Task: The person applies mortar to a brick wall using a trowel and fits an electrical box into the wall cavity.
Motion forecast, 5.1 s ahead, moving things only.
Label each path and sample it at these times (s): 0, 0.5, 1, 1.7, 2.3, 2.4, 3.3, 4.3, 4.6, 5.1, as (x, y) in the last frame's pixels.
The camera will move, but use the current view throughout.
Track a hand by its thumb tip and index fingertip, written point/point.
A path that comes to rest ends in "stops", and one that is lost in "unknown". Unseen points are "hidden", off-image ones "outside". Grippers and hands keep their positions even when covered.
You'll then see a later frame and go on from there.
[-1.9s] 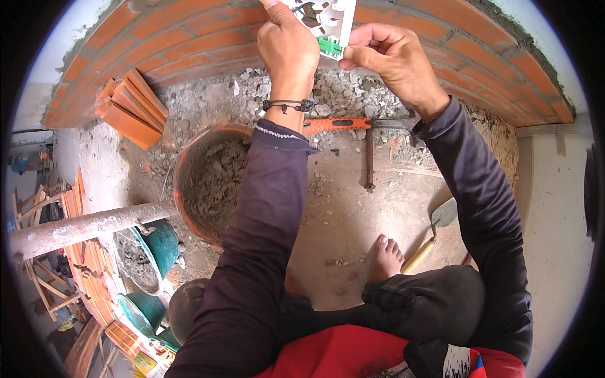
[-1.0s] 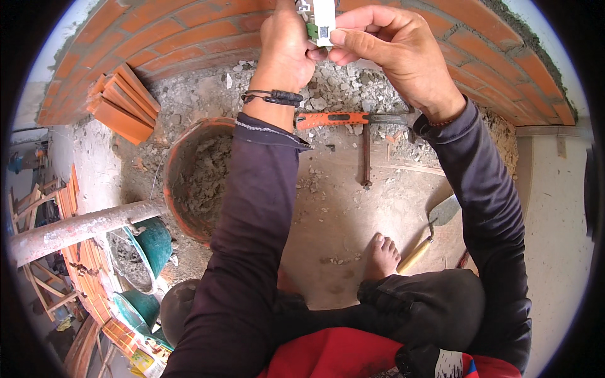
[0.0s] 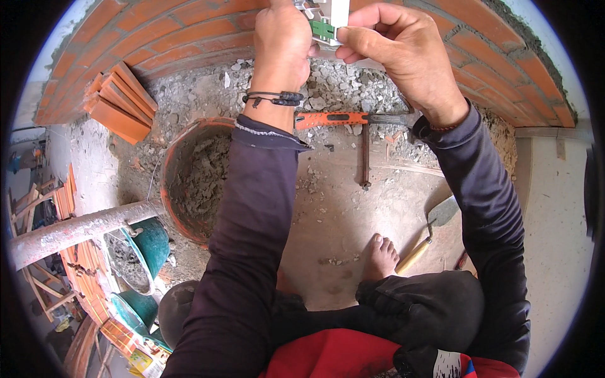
white plastic socket box with green connectors: (325, 18) (329, 16) (341, 15) outside (317, 3) (317, 3) (327, 1) outside outside (374, 10)
left hand: outside outside/(308, 2) outside/(300, 4) outside/(303, 8) outside/(308, 8) outside/(308, 9) outside/(304, 5) outside outside outside
right hand: (357, 45)/(344, 36) (363, 39)/(350, 32) (370, 38)/(355, 30) (364, 28)/(353, 17) outside outside outside outside (389, 9)/outside (399, 32)/(401, 12)

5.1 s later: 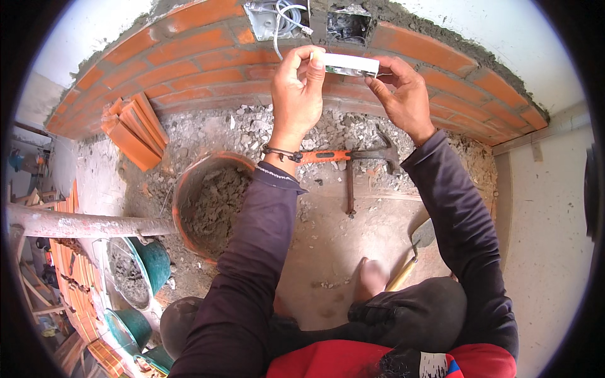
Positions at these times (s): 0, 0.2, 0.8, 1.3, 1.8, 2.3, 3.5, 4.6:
white plastic socket box with green connectors: (345, 65) (347, 61) (355, 45) (354, 39) (346, 43) (345, 40) (345, 31) (340, 27)
left hand: (322, 57)/(322, 51) (321, 53)/(325, 50) (317, 32)/(334, 39) (319, 20)/(336, 40) (313, 30)/(328, 37) (315, 25)/(327, 43) (316, 17)/(319, 29) (315, 13)/(316, 25)
right hand: (366, 80)/(367, 62) (367, 76)/(368, 56) (375, 65)/(373, 43) (373, 59)/(372, 35) (367, 60)/(364, 31) (362, 48)/(360, 31) (360, 36)/(372, 35) (355, 33)/(366, 41)

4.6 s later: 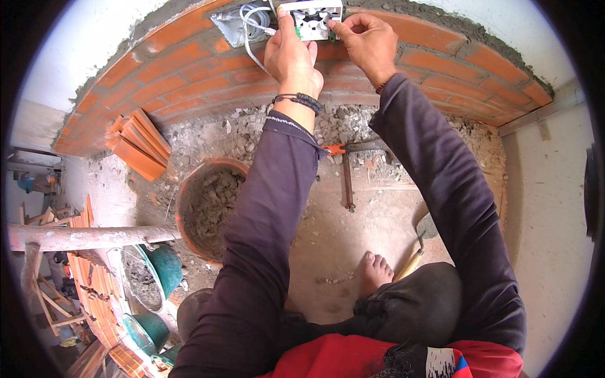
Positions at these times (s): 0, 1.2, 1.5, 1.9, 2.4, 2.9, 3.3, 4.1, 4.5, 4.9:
white plastic socket box with green connectors: (312, 20) (308, 25) (322, 21) (323, 18) (320, 16) (308, 20) (325, 19) (310, 26) stops
left hand: (281, 11)/(290, 22) (294, 7)/(290, 31) (308, 6)/(298, 39) (309, 5)/(310, 39) outside/(315, 28) outside/(292, 27) (302, 3)/(313, 32) (291, 7)/(299, 8) (292, 7)/(298, 15) (295, 10)/(301, 21)
right hand: (328, 24)/(342, 30) (354, 66)/(355, 62) (388, 103)/(388, 99) (361, 234)/(350, 210) (391, 208)/(384, 190) (382, 199)/(374, 177) (377, 203)/(370, 181) (343, 224)/(334, 191) (341, 222)/(330, 191) (340, 223)/(328, 192)

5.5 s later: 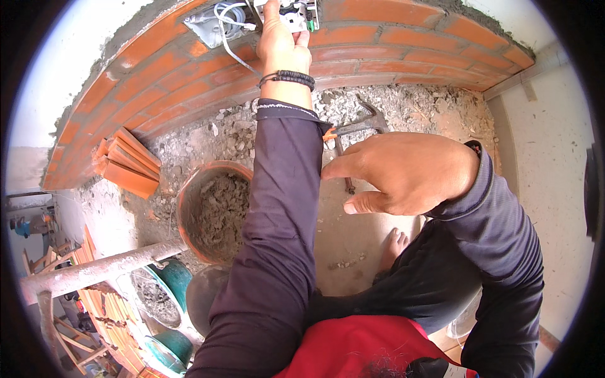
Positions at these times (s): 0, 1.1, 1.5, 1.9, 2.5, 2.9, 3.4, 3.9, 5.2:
white plastic socket box with green connectors: (288, 13) (292, 17) (287, 15) (292, 15) (295, 15) (304, 7) (302, 4) (297, 1) (289, 29)
left hand: (267, 3)/(274, 2) outside outside outside outside outside/(298, 15) outside/(296, 17) outside/(290, 13) (264, 22)/(276, 26)
right hand: (350, 208)/(333, 177) (354, 205)/(334, 173) (355, 205)/(335, 173) (357, 207)/(336, 175) (360, 205)/(339, 172) (369, 203)/(349, 170) (366, 206)/(351, 171) (374, 205)/(360, 170) (359, 208)/(345, 176)

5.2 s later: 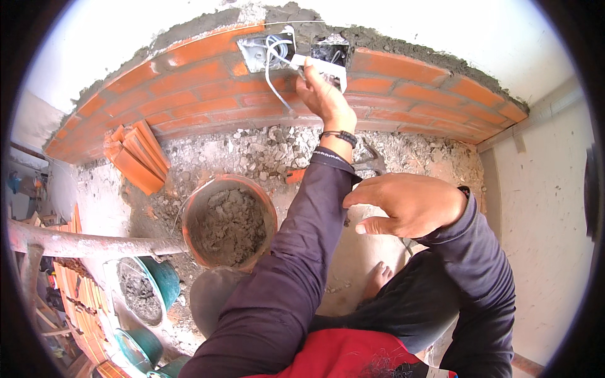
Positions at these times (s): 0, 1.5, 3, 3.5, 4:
white plastic socket box with green connectors: (321, 71) (287, 89) stops
left hand: (304, 61)/(310, 65) (289, 100)/(267, 106) (377, 65)/(363, 47) outside (387, 218)/(390, 191)
right hand: (360, 228)/(350, 203) (359, 224)/(342, 188) (372, 216)/(357, 184) (444, 197)/(427, 168) (420, 259)/(406, 257)

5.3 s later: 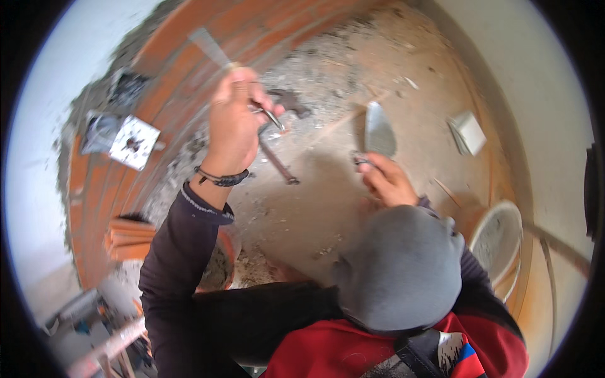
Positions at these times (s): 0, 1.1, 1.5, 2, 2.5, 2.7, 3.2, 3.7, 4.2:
white plastic socket box with green connectors: (134, 143) (134, 143) (134, 143) (134, 143) (134, 143) (134, 144) (128, 141) (129, 140) (116, 150)
screwdriver with red and black handle: (362, 161) (329, 157) (313, 168) (377, 120) (427, 151) (431, 160) (237, 244) (237, 244) hidden
left hand: (247, 76)/(266, 88) (275, 165)/(275, 165) (308, 164)/(302, 154) (278, 126)/(266, 112) (124, 172)/(141, 161) (129, 158)/(145, 136) (138, 148)/(152, 122) (138, 142)/(157, 114) (114, 144)/(129, 121)
right hand: (359, 167)/(355, 165) (349, 164)/(352, 144) (329, 173)/(328, 156) (384, 138)/(386, 136) (369, 206)/(371, 198) (384, 198)/(385, 190) (243, 118)/(228, 96) (162, 135)/(147, 122) (152, 148)/(142, 132)

